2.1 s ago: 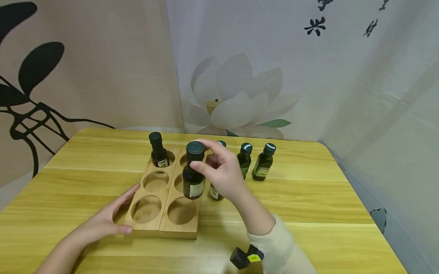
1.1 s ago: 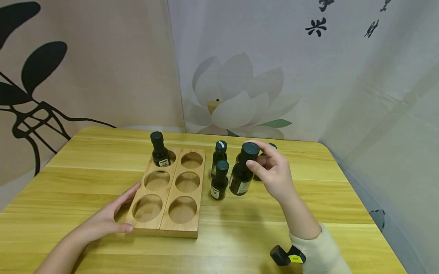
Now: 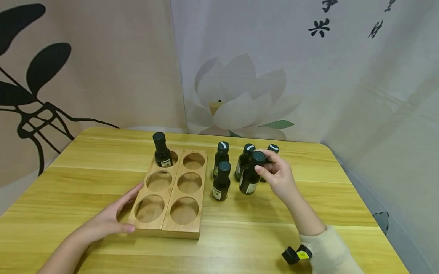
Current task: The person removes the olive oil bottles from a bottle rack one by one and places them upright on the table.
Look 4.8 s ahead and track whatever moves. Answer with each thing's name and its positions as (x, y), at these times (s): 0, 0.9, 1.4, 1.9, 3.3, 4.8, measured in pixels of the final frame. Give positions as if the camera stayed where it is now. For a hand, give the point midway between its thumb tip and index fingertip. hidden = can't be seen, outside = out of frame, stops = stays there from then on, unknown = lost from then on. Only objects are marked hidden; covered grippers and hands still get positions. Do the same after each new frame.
dark olive oil bottle: (251, 174) (249, 183) stops
right hand: (251, 160) (248, 171) (254, 159) (218, 155) (155, 137) (155, 131)

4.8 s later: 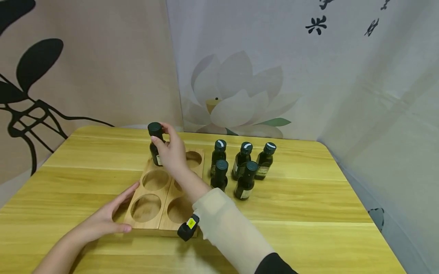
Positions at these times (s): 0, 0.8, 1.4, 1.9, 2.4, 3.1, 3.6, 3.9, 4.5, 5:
dark olive oil bottle: (157, 147) (169, 136) (198, 132) (234, 134) (261, 136) (276, 148) (277, 159) (275, 166) (270, 176) (268, 181)
right hand: (151, 130) (163, 116) (193, 109) (233, 110) (262, 114) (280, 127) (281, 141) (278, 149) (272, 162) (269, 168)

